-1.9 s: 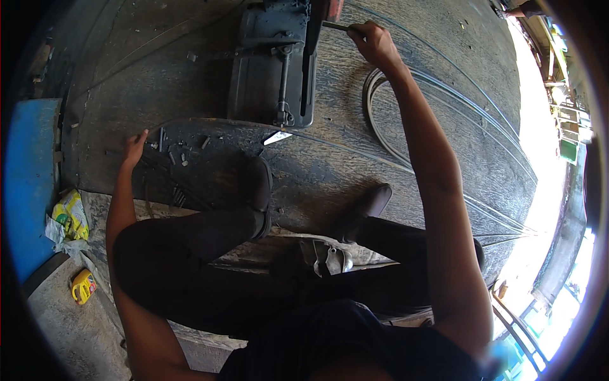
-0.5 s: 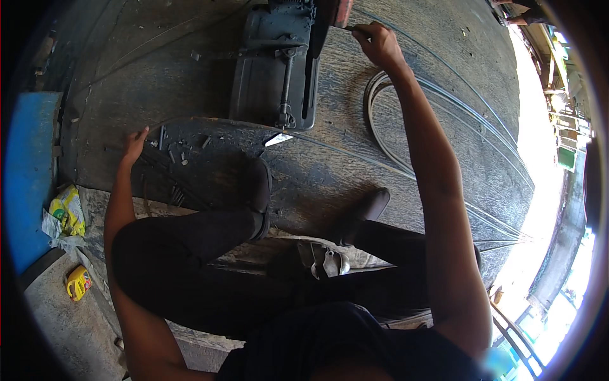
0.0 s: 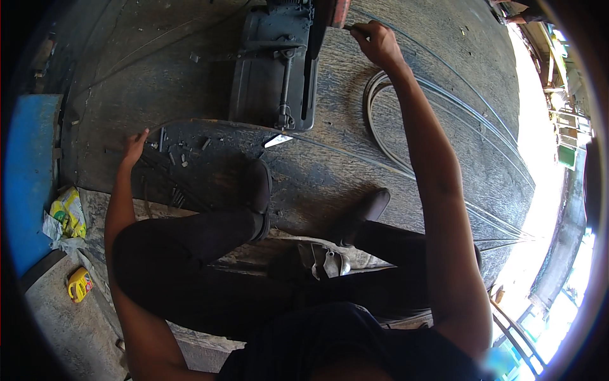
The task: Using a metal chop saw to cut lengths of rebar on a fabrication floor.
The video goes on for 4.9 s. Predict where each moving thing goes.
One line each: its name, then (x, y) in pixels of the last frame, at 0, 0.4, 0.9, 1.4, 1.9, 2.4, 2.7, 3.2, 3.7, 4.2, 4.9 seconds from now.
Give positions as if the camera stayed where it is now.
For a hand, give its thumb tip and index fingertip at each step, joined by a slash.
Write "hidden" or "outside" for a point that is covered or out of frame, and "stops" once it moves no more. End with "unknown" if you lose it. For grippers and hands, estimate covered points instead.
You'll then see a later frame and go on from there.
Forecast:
long rebar with a curved end: (262, 128) (262, 128) (261, 128) (262, 127) (261, 127) (261, 127) (261, 127) (262, 124) (262, 101) (265, 57) (268, 50)
short straight metal rod: (349, 29) (348, 30) (346, 36) (347, 34) (347, 34) (347, 33) (348, 32) (340, 122) (330, 191) stops
left hand: (147, 129)/(143, 139) (147, 129)/(143, 140) (147, 129)/(144, 137) (147, 128)/(143, 139) (147, 128)/(144, 139) (146, 128)/(144, 138) (147, 128)/(143, 138) (150, 132)/(144, 139) (149, 113)/(145, 114) (166, 72)/(161, 75) (174, 64)/(167, 67)
right hand: (352, 32)/(353, 27) (352, 35)/(353, 30) (352, 42)/(352, 38) (353, 39)/(353, 34) (353, 38)/(353, 33) (351, 38)/(353, 33) (357, 36)/(360, 34) (339, 134)/(343, 134) (347, 133)/(362, 136) (359, 91)/(374, 100) (359, 83)/(373, 89)

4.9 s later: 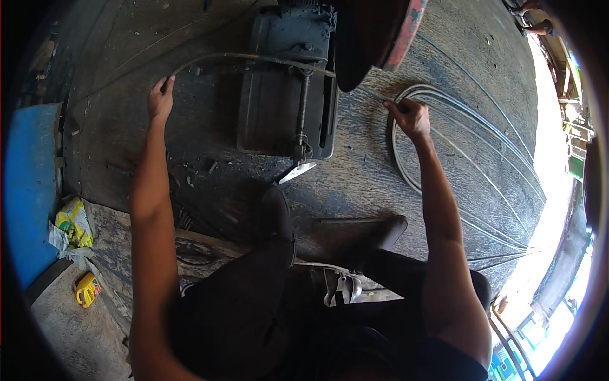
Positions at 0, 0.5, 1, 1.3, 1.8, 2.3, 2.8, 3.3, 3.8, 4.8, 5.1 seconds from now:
left hand: (173, 76)/(166, 77) (167, 92)/(160, 94) (172, 85)/(166, 88) (174, 84)/(167, 86) (254, 77)/(249, 70) (293, 61)/(291, 63) (272, 22)/(258, 21) (256, 52)/(237, 45) (255, 61)/(234, 58) (151, 109)/(132, 105) (133, 98)/(136, 102)
right hand: (386, 104)/(399, 110) (385, 95)/(397, 97) (388, 88)/(405, 93) (387, 90)/(402, 95) (386, 92)/(402, 97) (388, 91)/(405, 98) (394, 80)/(408, 86) (391, 89)/(408, 95) (383, 90)/(399, 96) (378, 93)/(391, 98) (373, 91)/(381, 89)

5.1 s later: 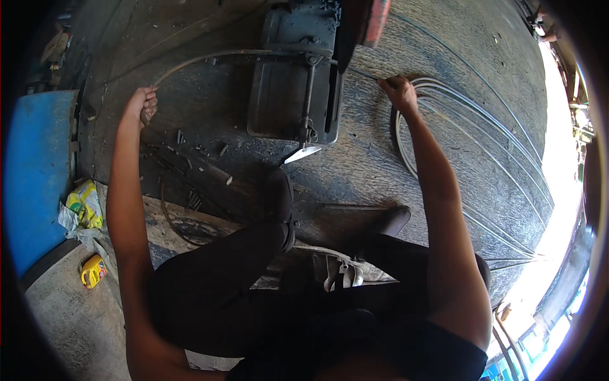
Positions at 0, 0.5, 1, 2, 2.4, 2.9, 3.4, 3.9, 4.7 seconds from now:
left hand: (151, 84)/(154, 87) (173, 107)/(178, 107) (181, 108)/(189, 119) (172, 109)/(179, 117) (181, 113)/(169, 118) (168, 126)/(162, 125) (102, 159)/(109, 137) (195, 178)/(188, 141) (230, 178)/(231, 171)
right hand: (378, 83)/(386, 82) (385, 87)/(391, 86) (383, 85)/(395, 83) (381, 84)/(391, 79) (380, 84)/(392, 78) (387, 95)/(400, 89) (396, 123)/(401, 121) (286, 165)/(310, 143) (292, 148)/(309, 145)

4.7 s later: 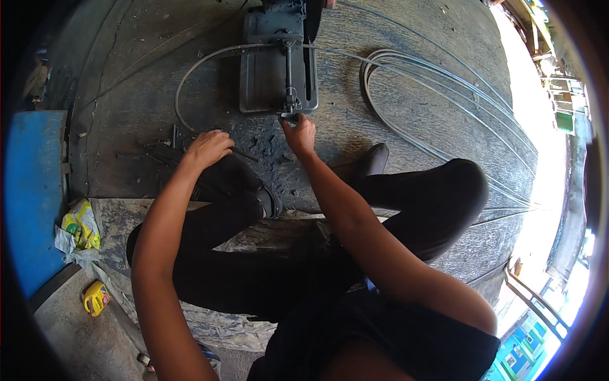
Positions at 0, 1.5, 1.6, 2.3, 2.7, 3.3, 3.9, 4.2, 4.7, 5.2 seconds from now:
left hand: (229, 151)/(229, 145) (222, 141)/(226, 131) (222, 141)/(225, 130) (222, 139)/(225, 127) (222, 136)/(224, 124) (221, 128)/(222, 117) (220, 126)/(222, 114) (219, 122)/(220, 110) (219, 119)/(220, 107) (218, 107)/(218, 95)
right hand: (281, 120)/(294, 117) (294, 118)/(302, 119) (292, 120)/(304, 117) (304, 111)/(288, 113) (306, 116)/(292, 114) (286, 113)/(294, 115) (306, 109)/(293, 113) (309, 111)/(296, 115) (300, 125)/(307, 114) (295, 129)/(303, 118)

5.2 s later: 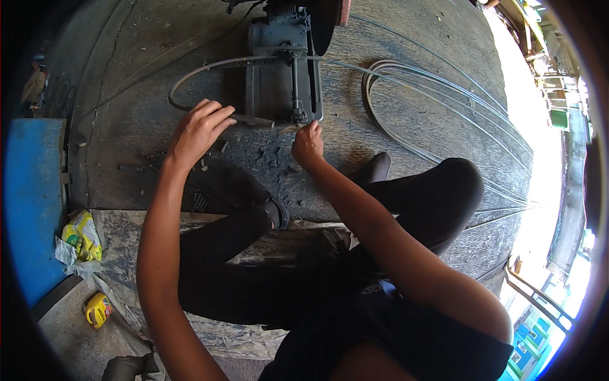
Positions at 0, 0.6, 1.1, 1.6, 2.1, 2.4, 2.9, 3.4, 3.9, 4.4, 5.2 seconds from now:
left hand: (230, 121)/(230, 109) (230, 100)/(229, 87) (230, 86)/(227, 73) (228, 121)/(224, 105) (262, 143)/(263, 143) (288, 126)/(289, 133) (291, 129)/(287, 136) (300, 129)/(288, 134) stops
right hand: (300, 140)/(308, 129) (295, 130)/(297, 128) (294, 131)/(299, 130) (308, 121)/(305, 124) (305, 121)/(296, 122) (325, 112)/(325, 124) (317, 109)/(324, 117) (319, 110)/(327, 119) (295, 135)/(304, 129) (296, 133)/(305, 134) (294, 133)/(299, 135)

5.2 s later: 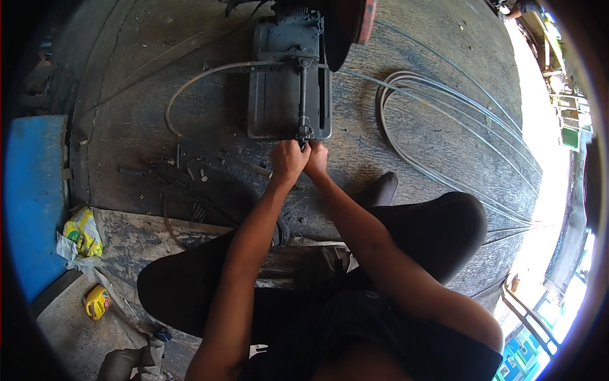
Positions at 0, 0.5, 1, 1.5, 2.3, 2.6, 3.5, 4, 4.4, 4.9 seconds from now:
red chop saw with dark base: (303, 46) (303, 46) (303, 46) (308, 30) (312, 44) (314, 43) (315, 48) (311, 56) (308, 69) (309, 73)
left hand: (307, 144)/(295, 149) (325, 229)/(306, 217) outside outside outside outside outside outside (307, 4)/(306, 15) (307, 13)/(299, 27)
right hand: (299, 146)/(304, 148) (384, 108)/(387, 113) outside outside outside outside outside outside (313, 1)/outside (315, 15)/outside

